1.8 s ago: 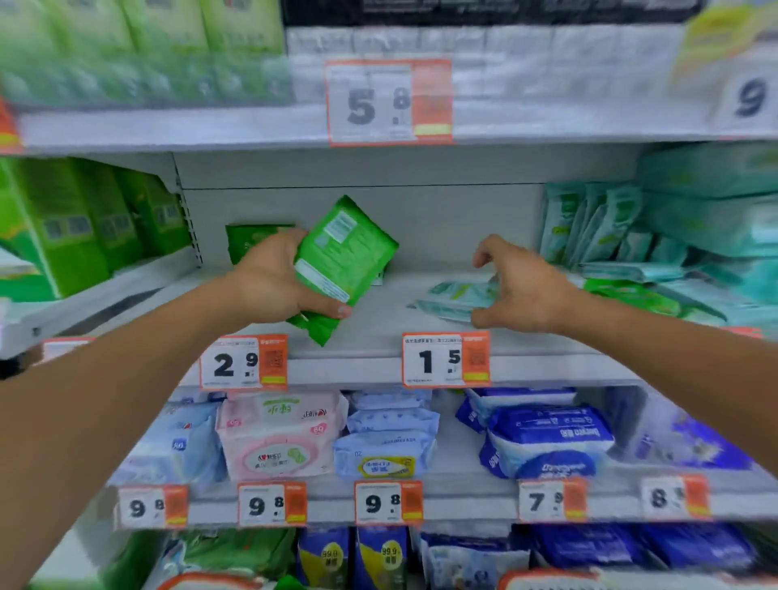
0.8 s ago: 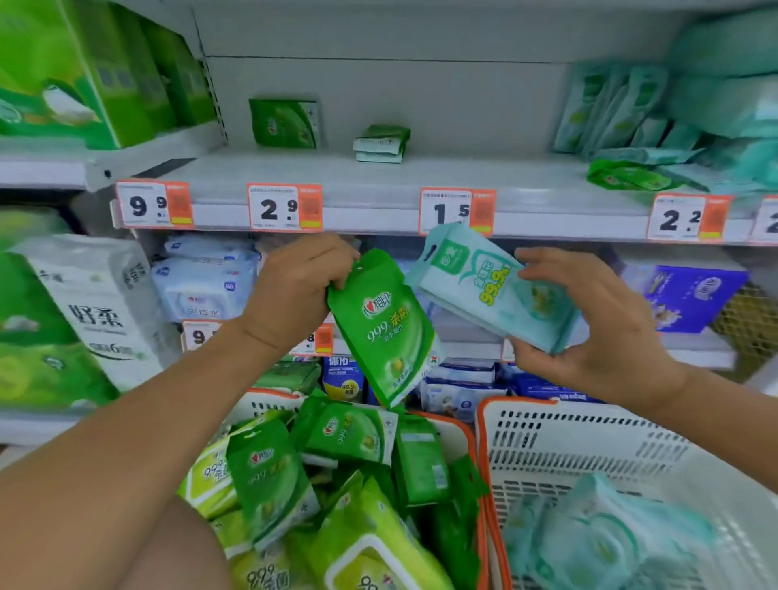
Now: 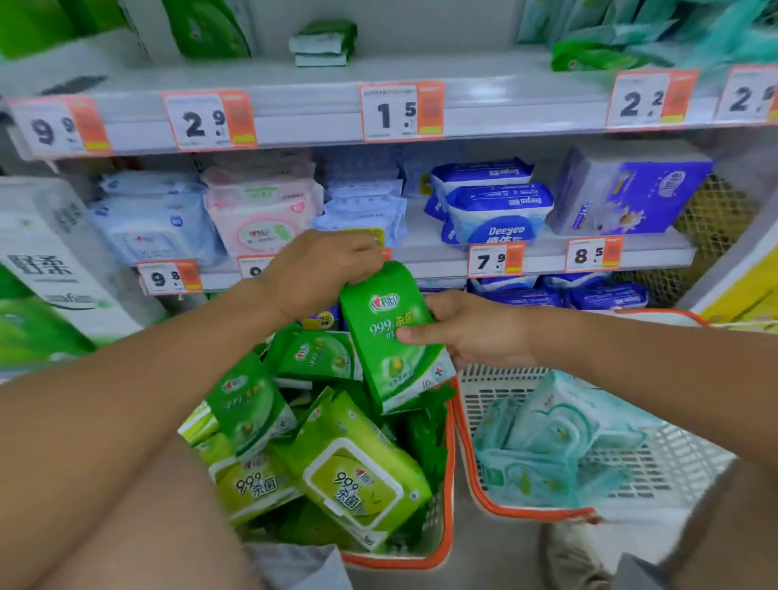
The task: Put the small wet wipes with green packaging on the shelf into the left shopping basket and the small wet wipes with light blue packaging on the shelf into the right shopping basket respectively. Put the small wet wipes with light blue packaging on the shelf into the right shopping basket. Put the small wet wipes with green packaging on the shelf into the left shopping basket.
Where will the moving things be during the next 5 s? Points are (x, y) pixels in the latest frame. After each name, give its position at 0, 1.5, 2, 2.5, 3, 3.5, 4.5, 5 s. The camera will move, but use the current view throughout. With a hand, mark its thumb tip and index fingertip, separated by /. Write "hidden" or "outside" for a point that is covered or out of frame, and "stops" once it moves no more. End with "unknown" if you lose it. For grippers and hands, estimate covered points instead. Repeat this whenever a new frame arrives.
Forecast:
small light blue wipes sachet: (659, 48) (659, 48) (577, 47) (562, 33) outside (613, 102) hidden hidden
small light blue wipes sachet: outside outside outside (624, 4) outside (664, 152) hidden hidden
small green wipes pack: (596, 56) (596, 56) (596, 56) (596, 56) (596, 56) (541, 61) (457, 69) (306, 9)
left hand: (335, 270)/(353, 278) (611, 55)/(585, 75) (551, 60)/(556, 50) (561, 40)/(547, 31) outside (617, 48)/(610, 40) (457, 61)/(456, 56) outside
right hand: (398, 338)/(387, 337) (594, 66)/(607, 65) (589, 56)/(585, 45) outside outside (716, 22)/(684, 59) (477, 43)/(486, 46) (348, 13)/(373, 17)

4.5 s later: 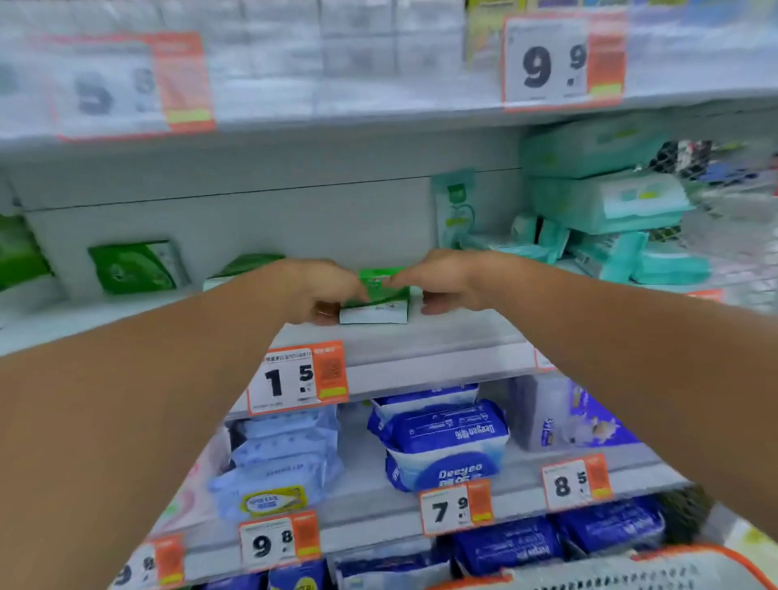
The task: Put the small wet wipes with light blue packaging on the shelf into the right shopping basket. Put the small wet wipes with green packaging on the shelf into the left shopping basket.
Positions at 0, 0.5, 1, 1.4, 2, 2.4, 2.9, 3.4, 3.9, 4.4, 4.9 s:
small green wipes pack: (374, 298) (201, 264) (60, 296) (82, 321) (148, 426) (98, 433) (150, 471) (103, 544) outside outside outside
small green wipes pack: (243, 268) (243, 268) (205, 274) (214, 273) (269, 304) (156, 488) (243, 466) (220, 540) outside outside outside
small green wipes pack: hidden hidden (209, 296) (192, 315) (148, 418) outside outside outside outside outside outside
left hand: (366, 302)/(363, 299) (211, 261)/(215, 257) (43, 293)/(57, 283) (56, 323)/(78, 311) (69, 419)/(132, 395) (83, 472)/(138, 425) (138, 557)/(155, 473) outside/(66, 549) outside outside outside
right hand: (381, 289)/(395, 283) (252, 266)/(286, 260) (207, 294)/(229, 287) (228, 284)/(227, 290) (272, 375)/(259, 322) outside/(122, 480) (184, 540)/(254, 463) outside/(155, 586) outside outside outside

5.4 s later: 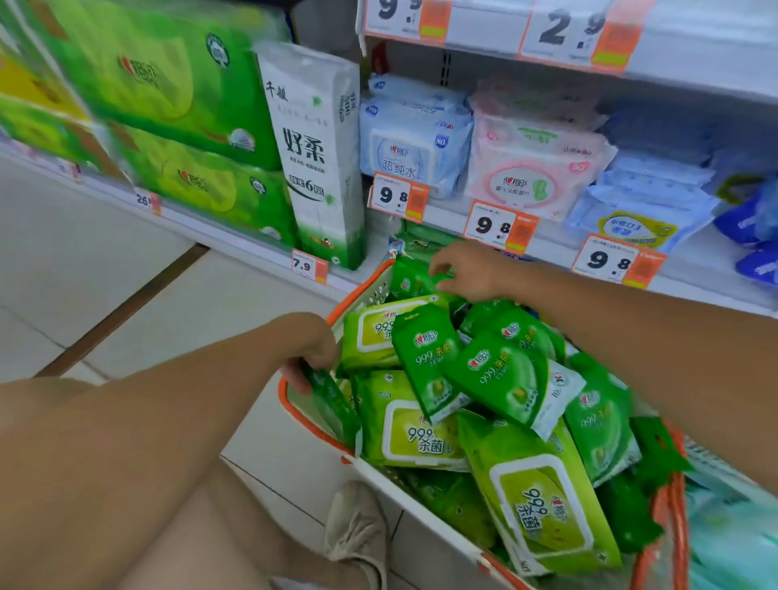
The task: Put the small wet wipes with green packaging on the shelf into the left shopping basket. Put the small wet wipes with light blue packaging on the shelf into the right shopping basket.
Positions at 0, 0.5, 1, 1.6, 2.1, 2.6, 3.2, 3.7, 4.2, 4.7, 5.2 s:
small green wipes pack: (331, 408) (314, 406) (314, 406) (314, 406) (314, 406) (314, 406) (314, 406) hidden hidden hidden hidden
small green wipes pack: outside outside outside outside (692, 107) (579, 368) (575, 359) (600, 340) hidden hidden hidden
left hand: (323, 372)/(316, 381) (430, 165)/(427, 180) outside/(496, 3) outside (649, 87)/(677, 20) (563, 352)/(565, 329) (542, 354)/(546, 351) outside outside outside outside
right hand: (438, 285)/(434, 273) (481, 209)/(475, 203) outside outside (704, 117)/(678, 125) (562, 424)/(593, 416) (599, 402)/(624, 407) outside outside outside outside

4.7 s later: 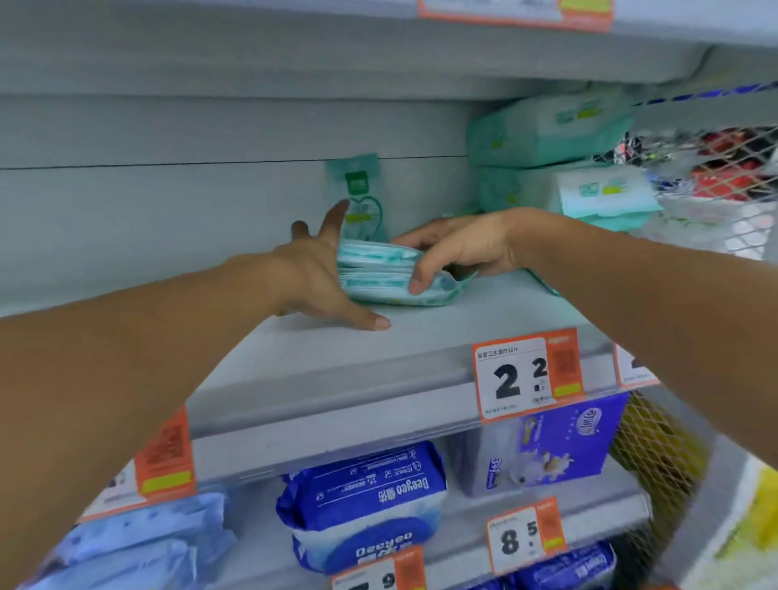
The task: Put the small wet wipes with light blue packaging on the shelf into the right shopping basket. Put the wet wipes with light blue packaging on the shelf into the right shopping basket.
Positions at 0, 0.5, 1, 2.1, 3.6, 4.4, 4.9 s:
small light blue wipes sachet: (387, 257) (302, 238) (215, 262) outside hidden hidden hidden
small light blue wipes sachet: (395, 288) (258, 293) (157, 238) outside hidden hidden hidden
small light blue wipes sachet: (357, 198) (357, 198) (292, 219) outside hidden hidden hidden
large light blue wipes pack: (571, 195) (571, 195) (571, 195) (571, 195) (571, 195) (493, 199) (307, 266)
large light blue wipes pack: (551, 129) (551, 129) (551, 129) (551, 129) (551, 129) (551, 129) (154, 233)
left hand: (390, 324)/(350, 213) (315, 249)/(294, 251) (217, 285)/(214, 274) outside (498, 365)/(460, 342) (422, 191)/(387, 221) (121, 273)/(191, 267)
right hand: (417, 295)/(381, 276) (393, 159)/(384, 212) (288, 233)/(306, 239) outside/(394, 579) (496, 368)/(503, 360) (492, 208)/(533, 168) (317, 353)/(275, 229)

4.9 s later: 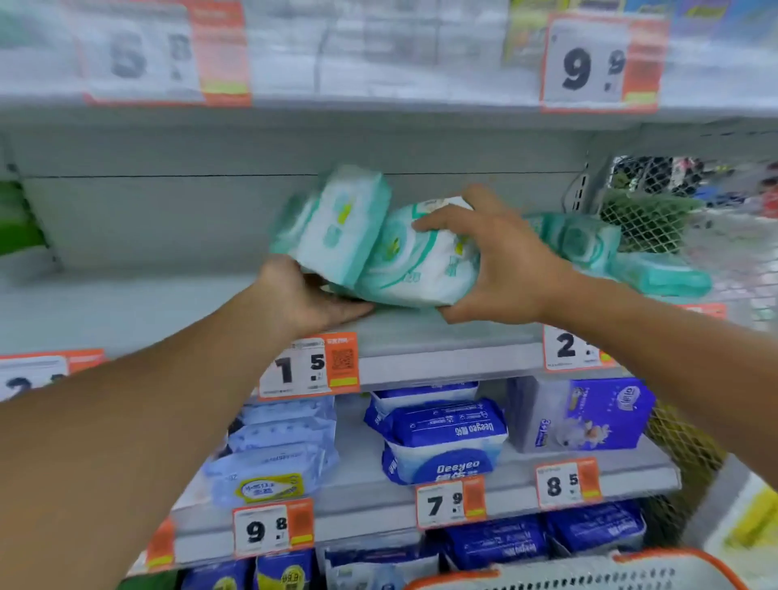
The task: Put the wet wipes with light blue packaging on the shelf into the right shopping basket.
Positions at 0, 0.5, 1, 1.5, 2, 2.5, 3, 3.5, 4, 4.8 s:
large light blue wipes pack: (413, 255) (448, 246) (470, 372) outside hidden hidden hidden hidden hidden hidden
large light blue wipes pack: (331, 226) (279, 278) (279, 278) (279, 278) (279, 278) (241, 269) (343, 311) outside hidden hidden
small light blue lidded wipes pack: (501, 261) (501, 261) (501, 261) (501, 261) (501, 261) (501, 261) (501, 261) (501, 261) (503, 268) (506, 338)
small light blue lidded wipes pack: (660, 275) (660, 275) (660, 275) (660, 275) (660, 275) (660, 275) (660, 275) (660, 275) (633, 262) (643, 340)
left hand: (306, 251)/(342, 250) (300, 157)/(348, 223) (405, 419)/(397, 329) outside (227, 263)/(218, 240) (179, 232)/(194, 264) (284, 347)/(263, 280) (573, 431)/(567, 431) (524, 269)/(488, 252) (528, 336)/(503, 297)
right hand: (443, 308)/(418, 227) (473, 335)/(510, 237) (541, 449)/(553, 305) outside (294, 283)/(346, 216) (293, 305)/(298, 221) (439, 398)/(425, 255) (620, 415)/(611, 393) (623, 285)/(652, 282) (647, 386)/(647, 288)

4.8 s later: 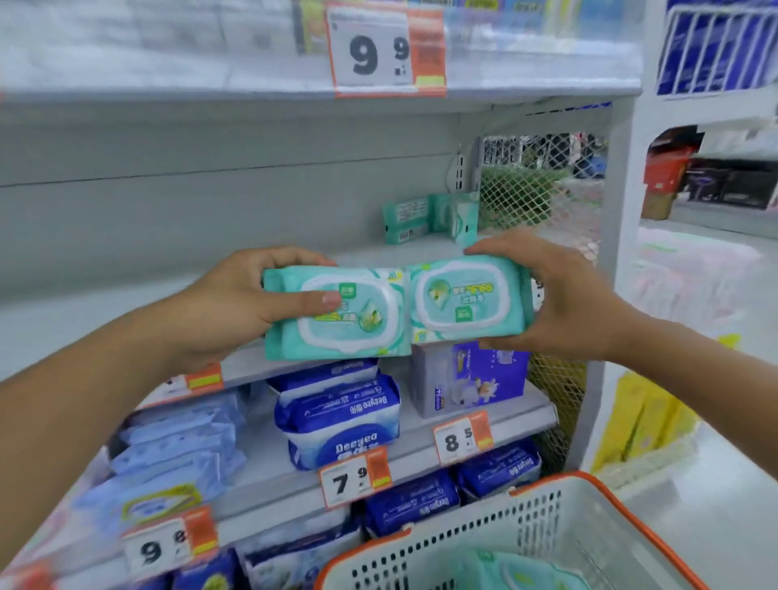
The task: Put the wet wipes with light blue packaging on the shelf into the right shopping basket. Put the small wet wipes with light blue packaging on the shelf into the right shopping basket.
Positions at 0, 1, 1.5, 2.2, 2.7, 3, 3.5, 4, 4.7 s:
small light blue lidded wipes pack: hidden (313, 270) (311, 230) (454, 439) hidden hidden hidden hidden hidden
small light blue lidded wipes pack: (463, 220) (465, 220) (437, 221) (580, 448) hidden hidden hidden hidden hidden
small light blue lidded wipes pack: (442, 212) (442, 212) (442, 212) (442, 212) (452, 210) (452, 214) (399, 230) (389, 240) (370, 381)
small light blue lidded wipes pack: (407, 219) (407, 219) (407, 219) (407, 219) (407, 219) (407, 219) (407, 219) (334, 236) (188, 405)
left hand: (348, 308)/(343, 275) (351, 282)/(315, 240) (331, 268)/(331, 187) (427, 520)/(481, 356) (393, 286)/(370, 267) (385, 281)/(374, 260) (385, 282)/(372, 258) (385, 283)/(367, 261) (153, 420)/(193, 388)
right hand: (479, 337)/(469, 251) (434, 220)/(469, 217) (443, 217)/(435, 201) (574, 432)/(523, 398) (440, 243)/(456, 193) (439, 231)/(453, 196) (415, 246)/(431, 212) (367, 257)/(340, 223) (291, 369)/(313, 326)

